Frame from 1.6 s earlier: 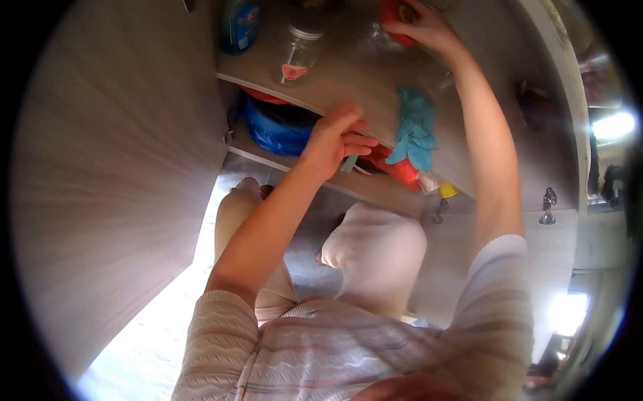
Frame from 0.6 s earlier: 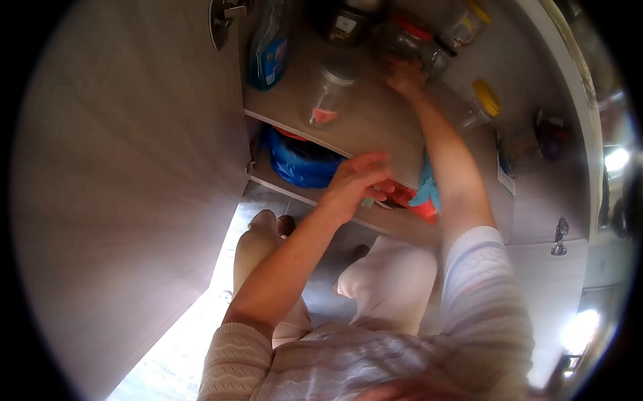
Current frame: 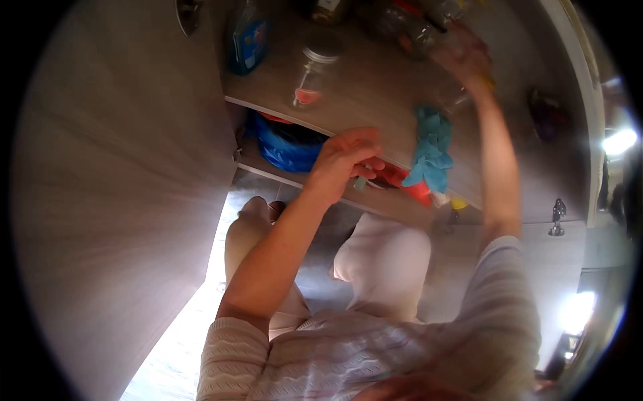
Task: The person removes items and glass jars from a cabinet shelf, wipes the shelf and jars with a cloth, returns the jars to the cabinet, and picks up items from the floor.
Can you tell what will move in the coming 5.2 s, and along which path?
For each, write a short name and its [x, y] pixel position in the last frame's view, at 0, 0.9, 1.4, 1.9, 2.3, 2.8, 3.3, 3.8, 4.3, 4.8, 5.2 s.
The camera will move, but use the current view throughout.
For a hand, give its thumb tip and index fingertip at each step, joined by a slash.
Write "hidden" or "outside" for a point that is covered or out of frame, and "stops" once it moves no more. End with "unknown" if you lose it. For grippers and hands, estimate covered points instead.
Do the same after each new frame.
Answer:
large clear plastic jar: [460, 95] [420, 142] [413, 159] [414, 155] [414, 159] [423, 173] [406, 146] [417, 174] [398, 138] [383, 122] [406, 132]
yellow screw lid: [486, 80] [468, 130] [466, 131] [461, 141] [465, 149] [477, 168] [520, 135] [405, 112] [424, 128] stops
small glass jar with silver lid and red label: [314, 76] [314, 76] [314, 76] [314, 76] [314, 76] [314, 76] [314, 76] [314, 76] [330, 58] [475, 127] [467, 126]
left hand: [373, 145]/[377, 135] [386, 155]/[355, 103] [359, 132]/[383, 139] [356, 126]/[372, 127] [356, 125]/[374, 128] [356, 125]/[389, 141] [341, 120]/[372, 136] [352, 129]/[385, 128] [322, 118]/[366, 119] [315, 109]/[359, 109] [338, 112]/[371, 110]
right hand: [434, 50]/[454, 23] [468, 131]/[461, 96] [466, 157]/[465, 98] [470, 158]/[463, 103] [462, 154]/[462, 99] [485, 201]/[487, 111] [519, 179]/[532, 94] [386, 94]/[393, 62] [322, 65]/[333, 19] [471, 146]/[477, 114] [436, 144]/[438, 137]

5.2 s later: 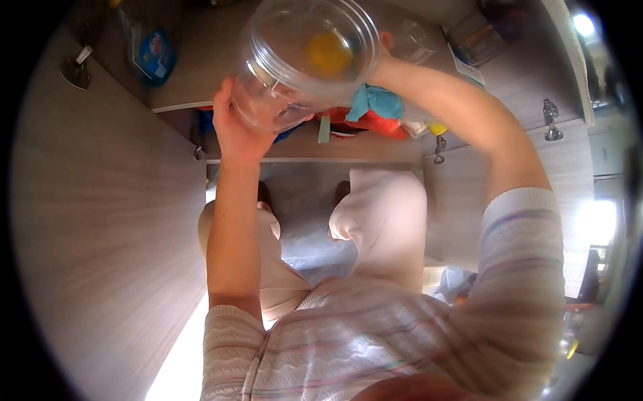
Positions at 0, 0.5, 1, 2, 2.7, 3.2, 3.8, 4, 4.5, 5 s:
large clear plastic jar: [299, 65] [292, 67] [322, 83] [277, 56] [298, 71] [300, 74] [303, 72] [304, 70] [293, 69] [290, 63]
yellow screw lid: [328, 54] [328, 54] [328, 54] hidden [324, 12] [323, 22] [345, 23] [349, 26] [340, 26] [341, 25]
small glass jar with silver lid and red label: [410, 42] [430, 46] [422, 32] [279, 71] [303, 75] [306, 79] [310, 82] [312, 78] [301, 79] [298, 76]
left hand: [223, 79]/[273, 61] [211, 84]/[263, 64] [263, 78]/[299, 81] [217, 81]/[272, 64] [236, 78]/[291, 72] [241, 80]/[289, 72] [242, 79]/[258, 69] [240, 77]/[257, 67] [239, 78]/[255, 68] [235, 77]/[245, 66]
right hand: [381, 72]/[383, 63] [408, 30]/[416, 12] [465, 20]/outside [332, 64]/[336, 24] [346, 53]/outside [301, 65]/outside [371, 68]/outside [342, 30]/outside [332, 35]/outside [333, 26]/outside

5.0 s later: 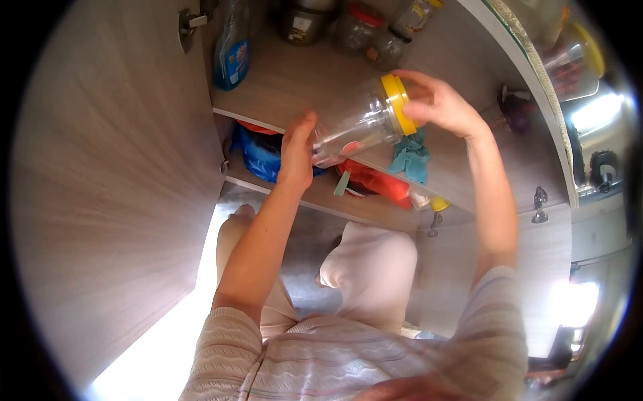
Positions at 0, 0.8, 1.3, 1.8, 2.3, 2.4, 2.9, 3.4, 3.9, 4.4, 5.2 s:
large clear plastic jar: [357, 122] [344, 104] [351, 68] [373, 24] outside outside outside outside [391, 2] hidden hidden
yellow screw lid: [399, 104] [364, 58] [366, 29] hidden hidden hidden hidden hidden hidden hidden hidden
small glass jar with silver lid and red label: [358, 133] [346, 107] [350, 74] [367, 23] hidden hidden hidden hidden hidden hidden hidden
teal cleaning cloth: [411, 155] [411, 155] [411, 155] [411, 155] [411, 155] [411, 155] [411, 155] [411, 155] [411, 155] [416, 150] [422, 268]
left hand: [309, 115]/[311, 108] [289, 107]/[319, 104] [278, 103]/[310, 106] [288, 108]/[306, 109] [301, 115]/[317, 114] [302, 116]/[318, 115] [308, 114]/[324, 115] [316, 113]/[331, 112] [313, 114]/[330, 112] [317, 119]/[336, 122] [410, 247]/[416, 233]
right hand: [401, 108]/[393, 76] [351, 151]/[356, 102] [334, 106]/[342, 87] [356, 44]/[379, 36] [347, 7]/[374, 16] [350, 5]/[377, 13] outside outside/[377, 4] [357, 38]/[366, 40] [416, 149]/[423, 138] [437, 256]/[423, 245]

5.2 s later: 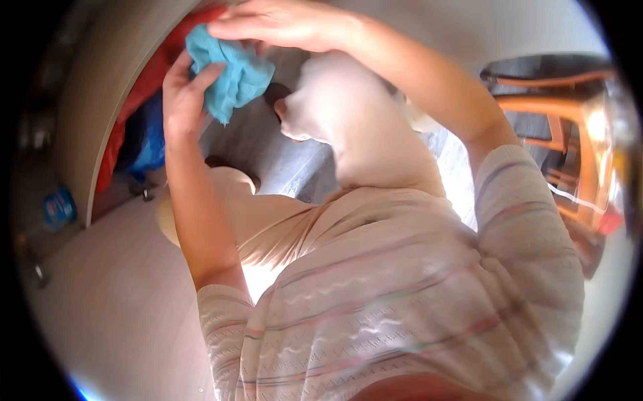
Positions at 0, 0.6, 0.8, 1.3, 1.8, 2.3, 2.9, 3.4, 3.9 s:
teal cleaning cloth: [229, 72] [109, 39] stops
left hand: [221, 64]/[214, 44] [98, 58]/[92, 53] [123, 58]/[111, 58] [170, 48]/[146, 39] [155, 60]/[143, 40] [153, 61]/[139, 43] [170, 43]/[149, 20] [509, 42]/[516, 7] [553, 55]/[558, 32]
right hand: [216, 41]/[214, 48] [438, 164]/[435, 164] [432, 171]/[428, 170] [409, 167]/[405, 166] [394, 149]/[390, 149] [413, 223]/[412, 225] [401, 198]/[400, 200] [415, 192]/[413, 192] [410, 200]/[408, 197]

